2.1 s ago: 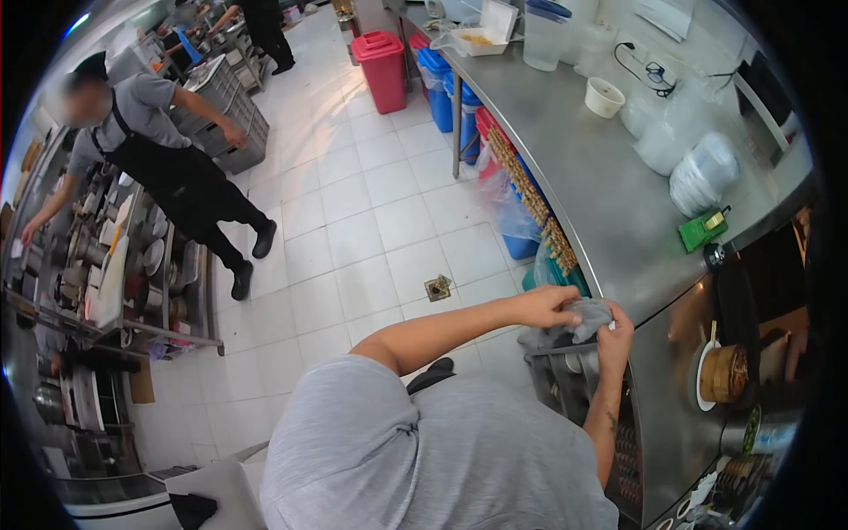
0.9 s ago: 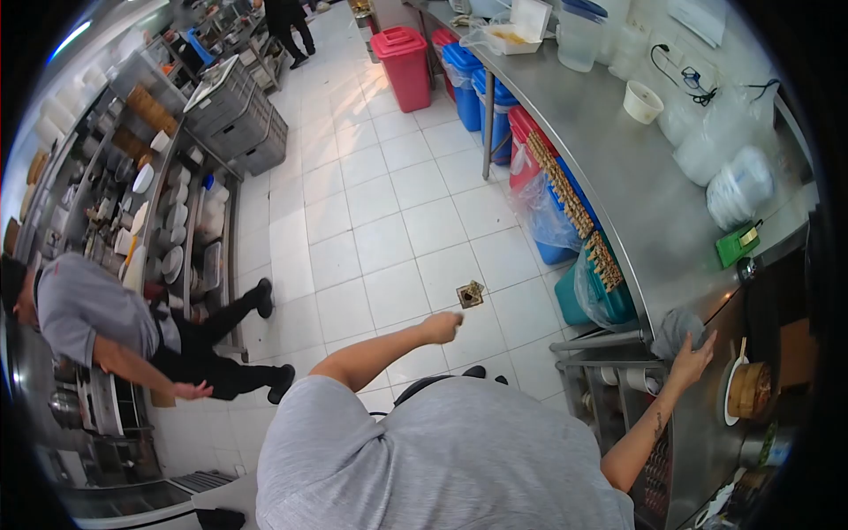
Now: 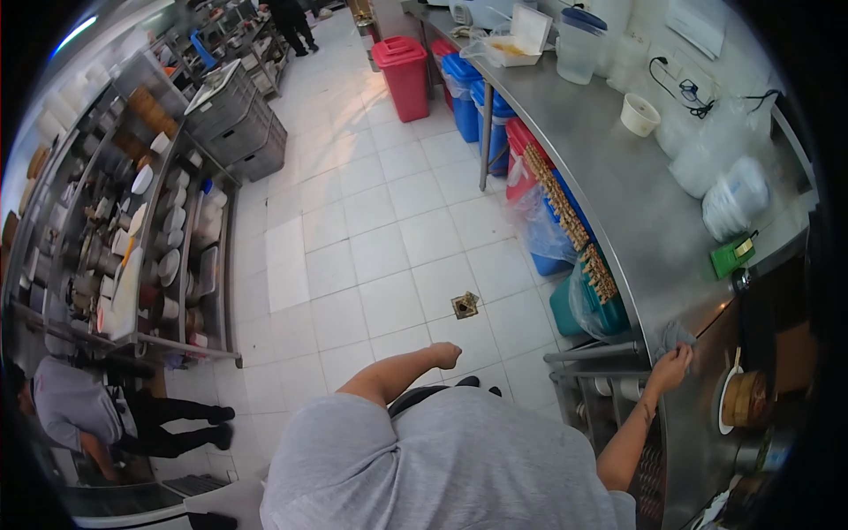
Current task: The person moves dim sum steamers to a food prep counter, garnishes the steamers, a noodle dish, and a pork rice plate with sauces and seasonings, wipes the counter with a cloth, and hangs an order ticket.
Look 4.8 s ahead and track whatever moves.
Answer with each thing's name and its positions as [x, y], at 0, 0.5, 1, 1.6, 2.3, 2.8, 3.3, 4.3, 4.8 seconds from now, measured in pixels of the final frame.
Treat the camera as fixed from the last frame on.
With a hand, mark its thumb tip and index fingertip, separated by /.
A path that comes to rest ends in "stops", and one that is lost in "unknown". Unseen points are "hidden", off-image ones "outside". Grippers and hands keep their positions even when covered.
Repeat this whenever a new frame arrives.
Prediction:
left hand: [448, 361]/[452, 358] [432, 362]/[434, 360] [434, 360]/[436, 359] [359, 155]/[336, 127] [419, 345]/[420, 342] [432, 355]/[433, 353] [433, 355]/[434, 352] [431, 362]/[433, 361] [553, 370]/[559, 369]
right hand: [678, 351]/[681, 344] [678, 353]/[681, 346] [681, 348]/[685, 340] [680, 340]/[686, 333] [680, 346]/[686, 337] [679, 347]/[686, 338] [679, 347]/[685, 338] [677, 348]/[683, 339] [620, 472]/[620, 470]

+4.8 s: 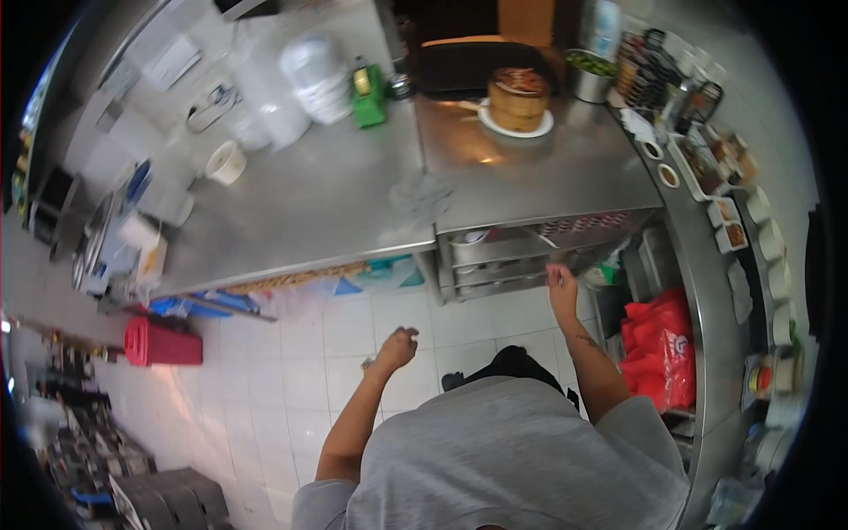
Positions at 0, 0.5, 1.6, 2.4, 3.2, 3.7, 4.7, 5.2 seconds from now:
white paper order ticket: hidden hidden hidden hidden hidden [762, 96] [647, 115] [651, 111]
left hand: [413, 342]/[416, 333] [485, 204]/[484, 193] [403, 77]/[389, 69] unknown
right hand: [550, 271]/[549, 269] [616, 338]/[612, 345] [633, 242]/[630, 240] [719, 300]/[714, 310] [719, 299]/[717, 307] [722, 296]/[717, 307] [735, 292]/[744, 292] [737, 292]/[745, 291]

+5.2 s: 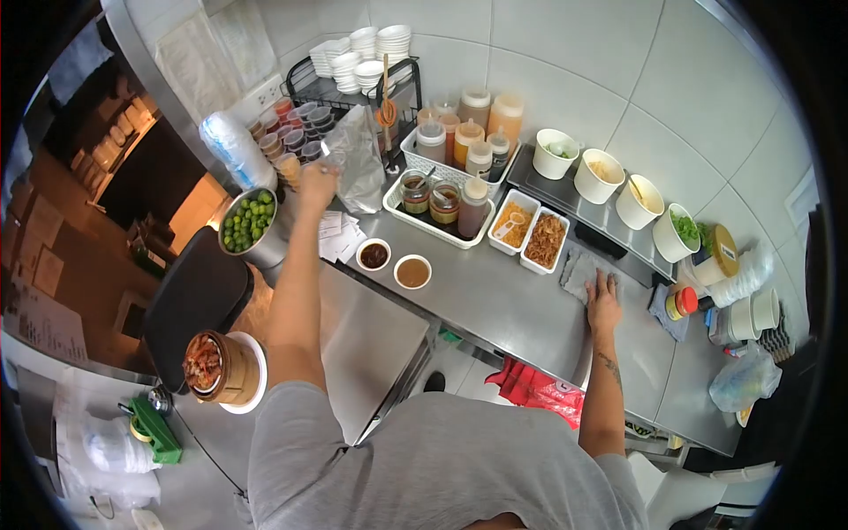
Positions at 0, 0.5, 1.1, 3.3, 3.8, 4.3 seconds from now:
left hand: [337, 168]/[332, 169] [331, 157]/[320, 155] [351, 316]/[342, 325] unknown

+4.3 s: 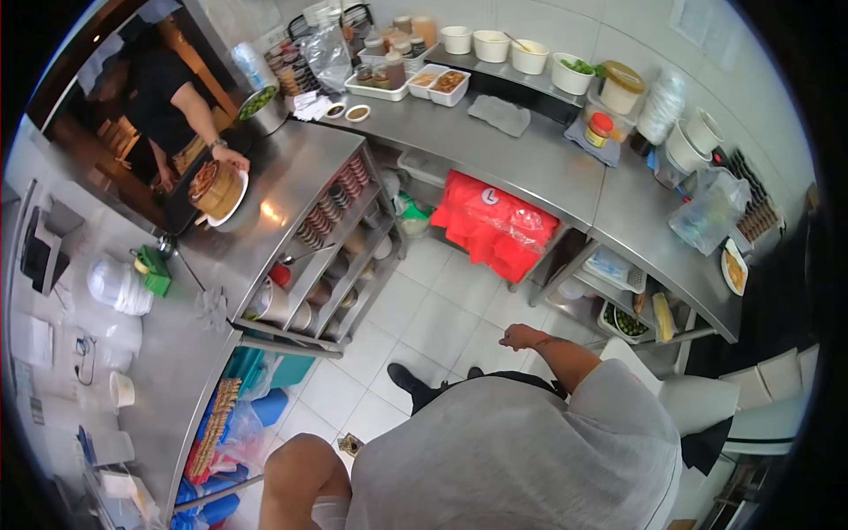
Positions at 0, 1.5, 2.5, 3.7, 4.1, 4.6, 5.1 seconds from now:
white dish of noodles: [734, 269] [734, 269] [731, 280] [589, 192] [447, 139] [412, 120] [404, 112]
metal fork: hidden hidden [723, 247] [563, 195] [422, 139] [380, 103] [384, 97]

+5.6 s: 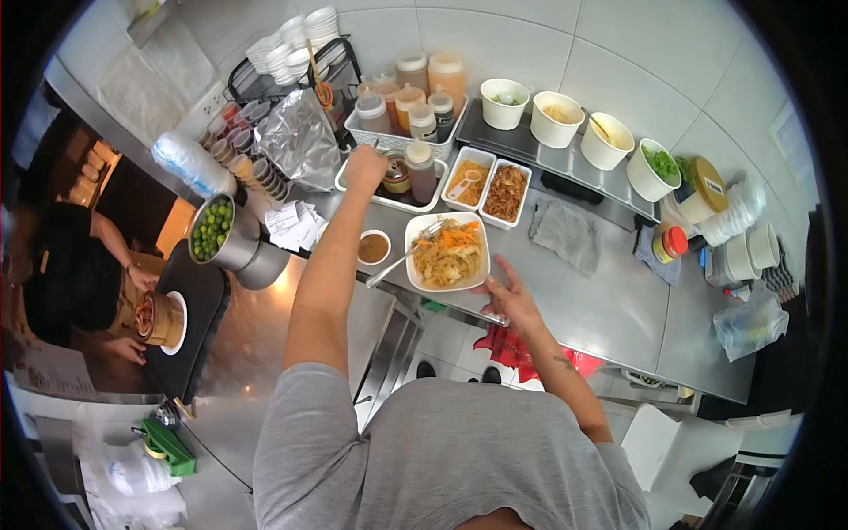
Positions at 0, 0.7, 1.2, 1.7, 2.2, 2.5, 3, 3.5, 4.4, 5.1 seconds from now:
white measuring spoon: [375, 146] [368, 171] [368, 170] [404, 196] [427, 226] [417, 250] [444, 231] [405, 211] [367, 164] [463, 239]
left hand: [381, 159]/[371, 158] [359, 173]/[362, 176] [359, 174]/[361, 178] [368, 203]/[366, 210] [397, 225]/[396, 235] [387, 248]/[381, 256] [429, 248]/[423, 249] [374, 219]/[373, 226] [353, 163]/[353, 171] [448, 248]/[444, 245]
right hand: [491, 280]/[495, 262] [558, 281]/[559, 273] [558, 279]/[557, 276] stops

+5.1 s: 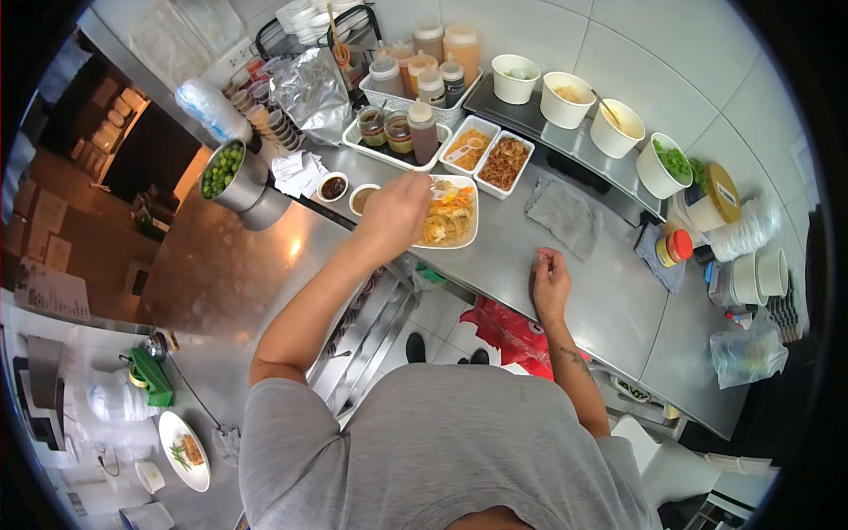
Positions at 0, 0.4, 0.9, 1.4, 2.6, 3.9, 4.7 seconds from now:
crumpled gray cloth: [227, 444] [227, 444] [227, 444] [227, 444] [402, 190] [441, 207] [441, 207]
white dish of noodles: [445, 213] [445, 213] [434, 211] [460, 233] [534, 261] [544, 253] [539, 252]
metal fork: [388, 214] [388, 214] [388, 214] [410, 236] [491, 262] [507, 238] [508, 242]
white measuring spoon: [441, 189] [434, 208] hidden hidden hidden hidden hidden
left hand: [425, 196]/[421, 193] [405, 199]/[405, 201] [371, 119]/[372, 121] [224, 377]/[213, 380] [424, 194]/[423, 179] [288, 173]/[289, 162] [214, 154]/[217, 153]
right hand: [542, 256]/[541, 254] [542, 257]/[540, 256] [474, 228]/[472, 218] [497, 254]/[488, 238] [568, 285]/[557, 266] [585, 277]/[571, 275] [568, 315]/[573, 305]

